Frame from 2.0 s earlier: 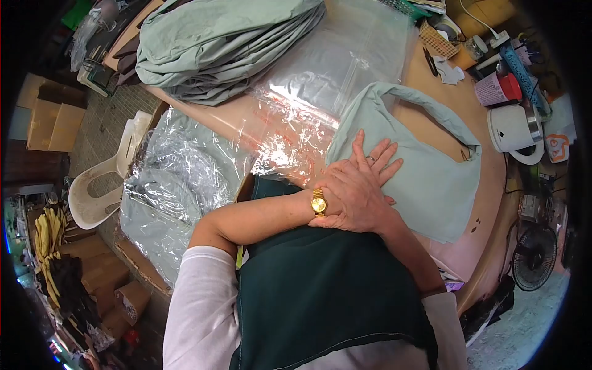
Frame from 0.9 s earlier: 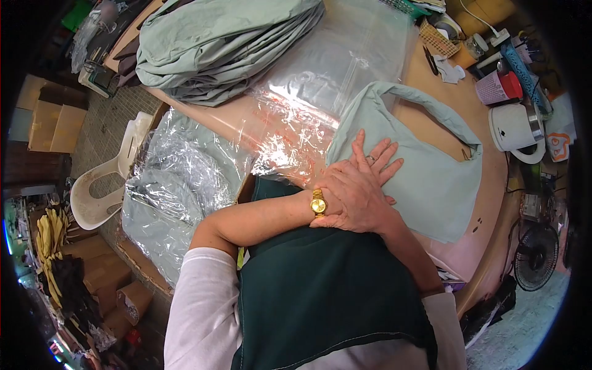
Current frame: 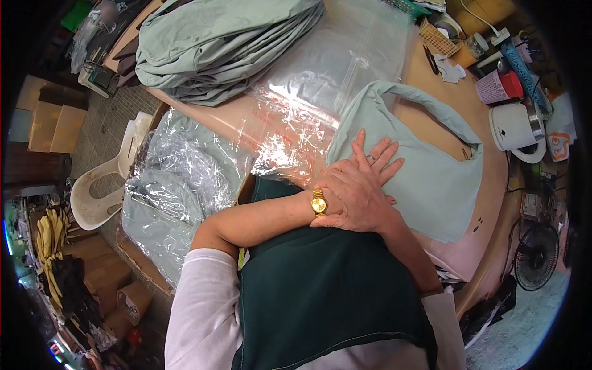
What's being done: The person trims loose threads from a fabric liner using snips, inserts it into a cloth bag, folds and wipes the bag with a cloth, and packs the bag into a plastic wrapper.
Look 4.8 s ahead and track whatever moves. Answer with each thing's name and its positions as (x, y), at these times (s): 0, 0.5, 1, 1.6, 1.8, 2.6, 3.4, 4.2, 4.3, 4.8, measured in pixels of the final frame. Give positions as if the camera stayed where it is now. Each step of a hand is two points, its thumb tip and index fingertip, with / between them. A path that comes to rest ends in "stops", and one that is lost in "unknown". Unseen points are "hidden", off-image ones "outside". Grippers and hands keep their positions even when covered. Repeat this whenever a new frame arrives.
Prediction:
pale green cloth shoulder bag: (419, 181) (420, 182) (405, 188) (419, 176) (440, 181) (438, 178) (432, 158) stops
small white wiping cloth: (450, 69) (450, 69) (450, 69) (450, 69) (450, 69) (450, 69) (454, 113) (407, 125) (408, 124) (434, 145)
right hand: (313, 227)/(322, 182) (324, 221)/(330, 185) (423, 144)/(430, 142) (393, 99)/(398, 106) (427, 145)/(434, 143) (466, 149)/(467, 143) (454, 115)/(454, 110) (418, 140)/(418, 138) (420, 141)/(420, 139) (443, 155)/(443, 151)

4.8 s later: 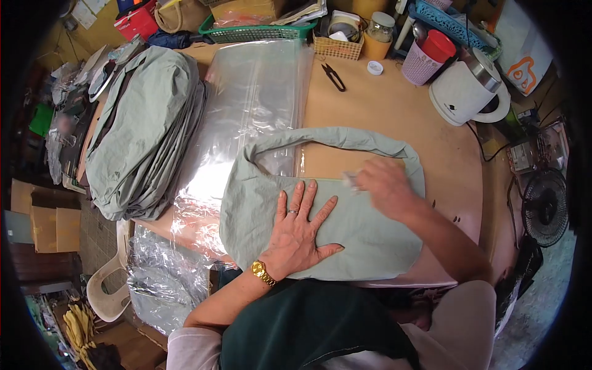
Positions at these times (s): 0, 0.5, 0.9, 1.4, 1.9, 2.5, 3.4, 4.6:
pale green cloth shoulder bag: (324, 225) (324, 224) (322, 224) (321, 225) (324, 227) (318, 232) (318, 237) (331, 206)
small white wiping cloth: (352, 181) (338, 173) (336, 173) (352, 169) (347, 171) (358, 163) (322, 196) (363, 88)
left hand: (342, 248)/(334, 199) (341, 246)/(333, 196) (342, 249)/(335, 198) (342, 248)/(333, 199) (344, 248)/(333, 197) (322, 236)/(325, 206) (316, 239)/(320, 215) (287, 258)/(295, 220)
right hand: (368, 186)/(365, 182) (344, 189)/(340, 186) (342, 190)/(338, 186) (357, 187)/(352, 179) (356, 180)/(354, 179) (365, 172)/(366, 168) (337, 204)/(334, 207) (396, 244)/(401, 224)

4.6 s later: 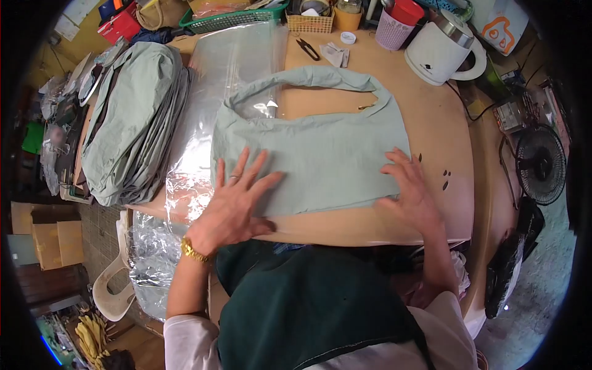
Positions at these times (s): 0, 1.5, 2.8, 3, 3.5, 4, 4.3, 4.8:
pale green cloth shoulder bag: (313, 159) (319, 175) (248, 153) (251, 151) (248, 150) (258, 139) stops
left hand: (275, 214)/(278, 175) (215, 101)/(253, 107) (315, 121)/(299, 145) (312, 119)/(297, 139) (308, 104)/(301, 113) (320, 157)/(299, 162) (317, 179)/(303, 176) (313, 123)/(304, 135)
right hand: (384, 195)/(386, 173) (405, 102)/(365, 99) (324, 110)/(325, 126) (332, 103)/(332, 121) (327, 114)/(324, 125) (337, 105)/(331, 110) (333, 111)/(329, 109) (330, 109)/(327, 110)

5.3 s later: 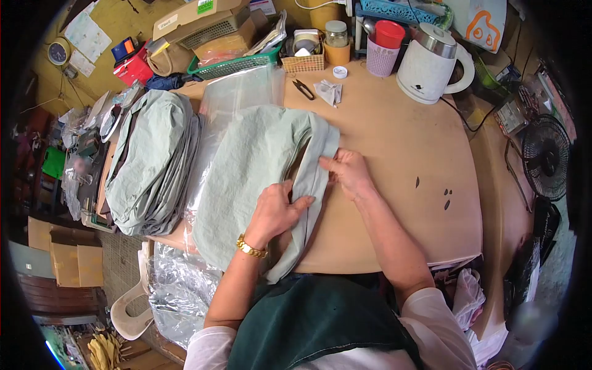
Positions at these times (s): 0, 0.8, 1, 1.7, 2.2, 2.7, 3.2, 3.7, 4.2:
pale green cloth shoulder bag: (256, 178) (255, 170) (254, 169) (266, 173) (319, 225) (313, 215) (308, 202) (298, 212) (322, 197)
left hand: (308, 194)/(286, 194) (305, 192)/(286, 196) (303, 200)/(287, 208) (287, 184)/(286, 182) (295, 249)/(281, 214) (258, 190)/(253, 173) (247, 247)/(256, 222) (252, 184)/(256, 167) (196, 217)/(191, 211)
right hand: (315, 159)/(315, 160) (308, 175)/(303, 177) (320, 157)/(314, 157) (342, 199)/(346, 182) (351, 267)/(355, 220) (363, 152)/(366, 132) (362, 255)/(359, 206) (352, 236)/(348, 200) (251, 236)/(253, 216)

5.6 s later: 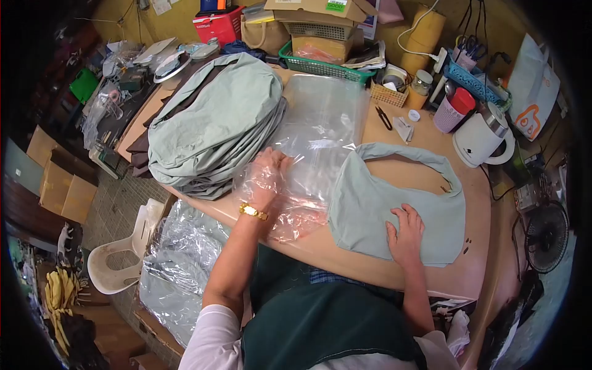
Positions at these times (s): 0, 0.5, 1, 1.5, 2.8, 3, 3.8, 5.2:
clear plastic wrapper: (307, 157) (304, 157) (300, 161) (303, 158) (299, 168) (289, 178) (189, 293) (316, 253)
left hand: (287, 160)/(283, 163) (281, 155)/(277, 149) (264, 164)/(264, 156) (266, 160)/(260, 160) (265, 216)/(273, 225) (258, 238)/(266, 244) (257, 287)/(253, 284) (309, 213)/(306, 202)
right hand: (391, 226)/(396, 213) (263, 227)/(261, 219) (264, 203)/(264, 189) (277, 198)/(282, 167) (267, 193)/(274, 151) (265, 192)/(276, 146) (238, 274)/(242, 267) (328, 221)/(334, 214)

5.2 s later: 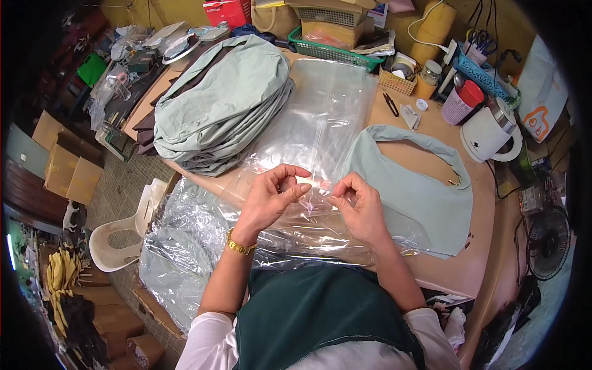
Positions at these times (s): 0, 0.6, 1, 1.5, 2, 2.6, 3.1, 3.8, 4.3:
clear plastic wrapper: (314, 231) (321, 228) (335, 231) (329, 233) (333, 233) (331, 234) (317, 235) (316, 244) (296, 228)
left hand: (308, 188)/(306, 178) (316, 176)/(319, 204) (323, 199)/(318, 201) (322, 187)/(319, 186) (332, 196)/(327, 201) (333, 197)/(329, 202) (277, 175)/(283, 202) (270, 210)/(274, 213) (222, 162)/(227, 169)
right hand: (328, 199)/(335, 192) (317, 190)/(328, 196) (347, 185)/(353, 178) (347, 199)/(354, 201) (352, 193)/(357, 193) (347, 201)/(348, 201) (349, 256)/(356, 249) (422, 211)/(416, 217) (385, 240)/(391, 248)

